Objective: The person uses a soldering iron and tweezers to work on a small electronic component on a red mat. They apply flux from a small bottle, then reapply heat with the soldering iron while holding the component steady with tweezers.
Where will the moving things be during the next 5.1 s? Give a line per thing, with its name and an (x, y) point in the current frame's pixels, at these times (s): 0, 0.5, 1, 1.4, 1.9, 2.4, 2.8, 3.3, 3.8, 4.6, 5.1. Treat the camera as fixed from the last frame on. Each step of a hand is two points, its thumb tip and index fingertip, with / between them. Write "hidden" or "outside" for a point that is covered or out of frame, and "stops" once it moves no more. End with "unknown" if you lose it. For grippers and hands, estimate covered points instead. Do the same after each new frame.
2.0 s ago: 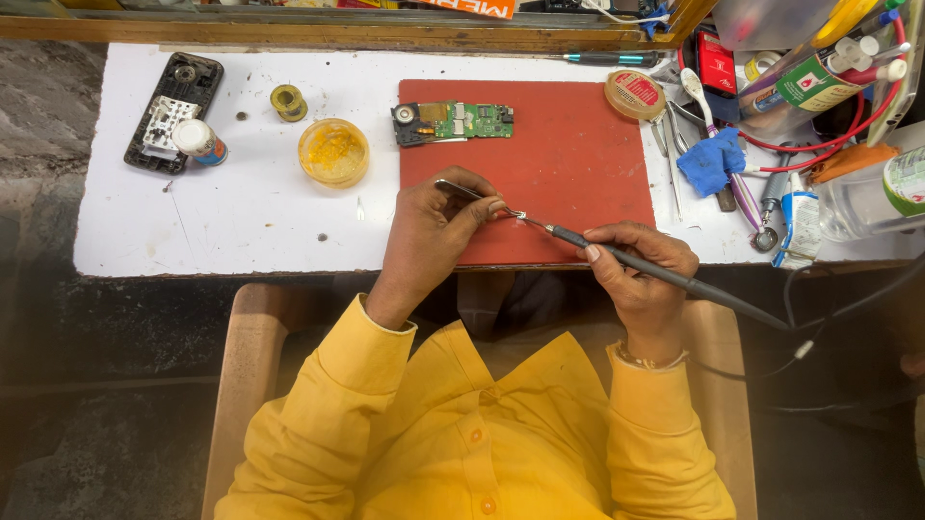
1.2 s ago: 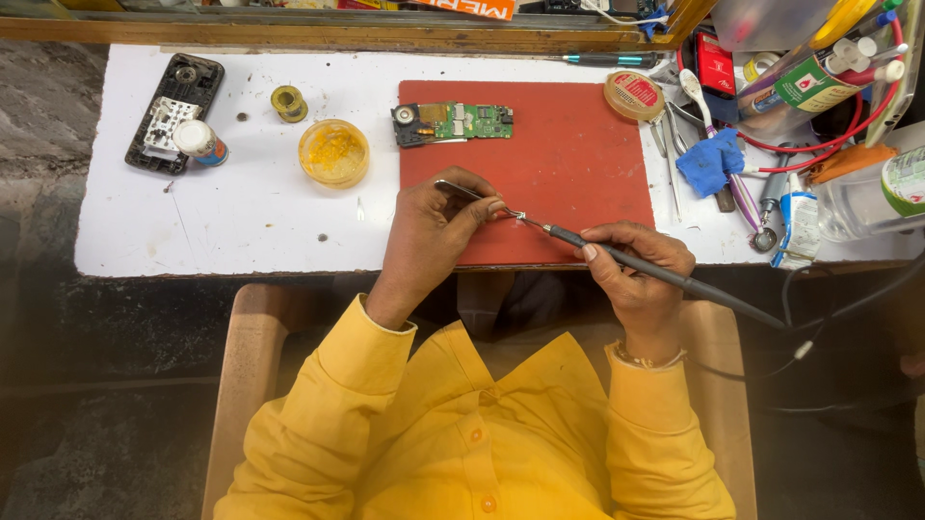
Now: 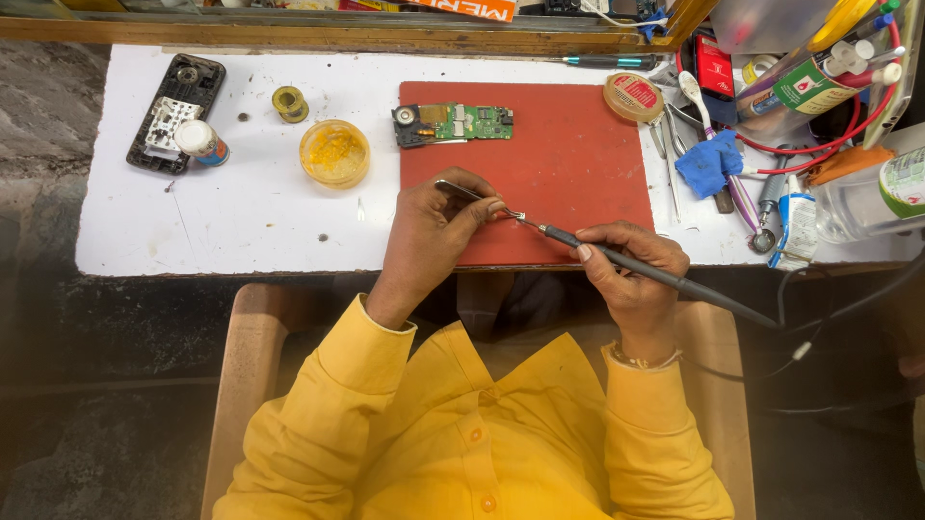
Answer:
dark grey soldering iron: (647, 270) (650, 272) (658, 264) (663, 239) (653, 254) (652, 254) (653, 255) (653, 255) (659, 249) (677, 225) (672, 288)
metal tweezers: (477, 196) (477, 197) (471, 200) (479, 252) (478, 237) (478, 230) (478, 231) (478, 232) (492, 254) (490, 252) (535, 130)
left hand: (493, 203)/(493, 198) (493, 203)/(492, 198) (490, 204)/(483, 196) (498, 242)/(486, 237) (496, 235)/(490, 225) (499, 227)/(492, 220) (498, 226)/(492, 219) (497, 227)/(493, 221) (514, 248)/(504, 240) (512, 247)/(497, 231) (544, 148)/(542, 130)
right hand: (581, 243)/(586, 231) (584, 244)/(587, 236) (598, 237)/(602, 227) (596, 222)/(598, 210) (588, 233)/(593, 220) (587, 232)/(591, 221) (586, 233)/(591, 222) (587, 232)/(592, 220) (597, 226)/(602, 219) (604, 209)/(607, 195) (613, 265)/(616, 251)

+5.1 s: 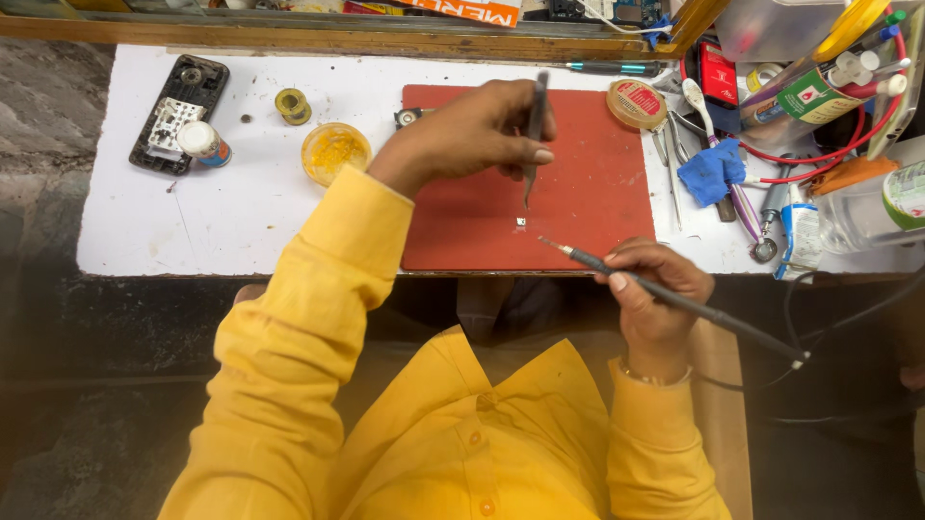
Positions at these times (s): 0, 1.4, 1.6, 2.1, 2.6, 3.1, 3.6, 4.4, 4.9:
dark grey soldering iron: (671, 298) (627, 314) (618, 320) (622, 305) (621, 303) (624, 305) (618, 306) (620, 308) (607, 314)
metal tweezers: (535, 137) (536, 158) stops
left hand: (544, 155)/(542, 137) (549, 165)/(551, 161) stops
right hand: (611, 274)/(615, 260) (582, 281)/(588, 269) (567, 276)/(572, 268) (570, 261)/(573, 251) (570, 261)/(571, 250) (571, 263)/(573, 251) (568, 260)/(571, 248) (570, 264)/(571, 251) (564, 268)/(567, 256)

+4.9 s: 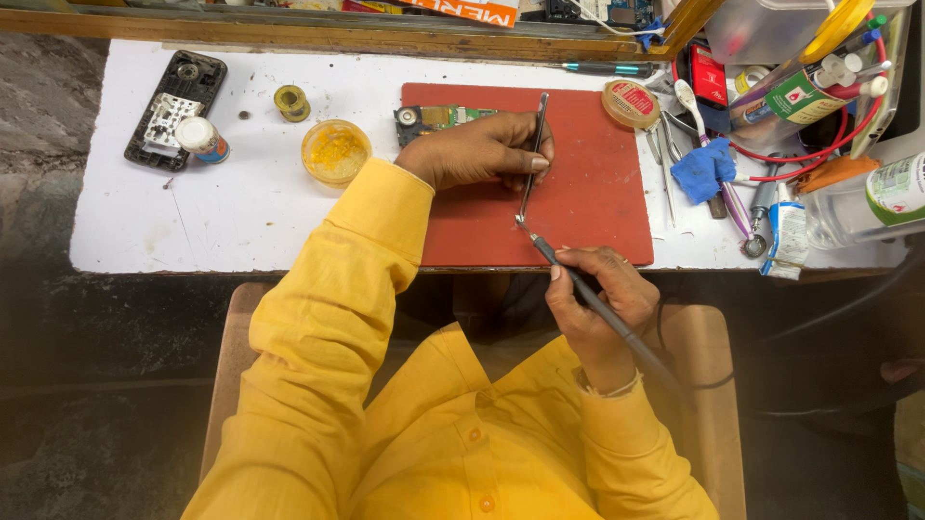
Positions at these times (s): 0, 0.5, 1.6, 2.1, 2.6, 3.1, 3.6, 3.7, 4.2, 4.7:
dark grey soldering iron: (603, 311) (598, 311) (585, 318) (580, 318) (579, 317) (579, 318) stops

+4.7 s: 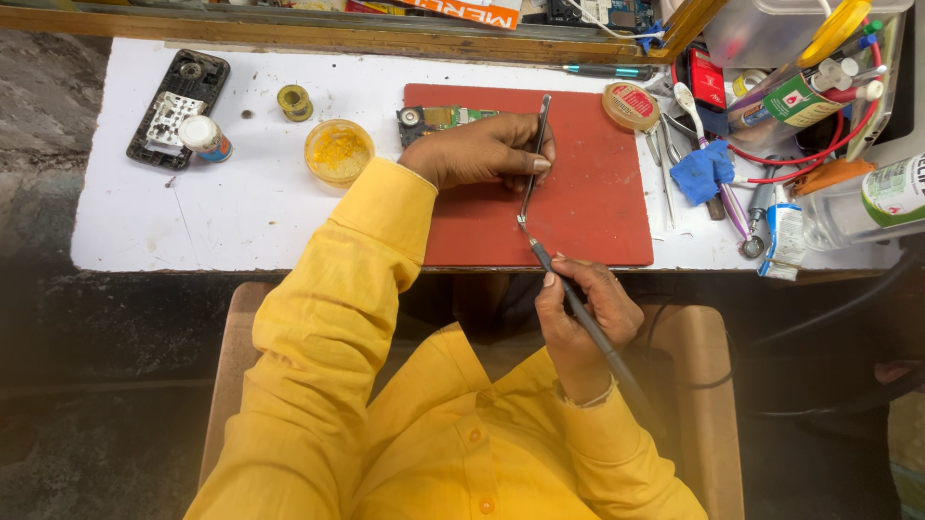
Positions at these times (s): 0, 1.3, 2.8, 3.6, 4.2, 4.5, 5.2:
dark grey soldering iron: (587, 321) (685, 311) (714, 344) (527, 150) (495, 107) (681, 260) (628, 298)
right hand: (553, 273)/(559, 262) (675, 268)/(651, 274) (723, 335)/(707, 320) (415, 148)/(418, 133) (411, 107)/(418, 97) (663, 244)/(647, 224) (571, 261)/(575, 247)

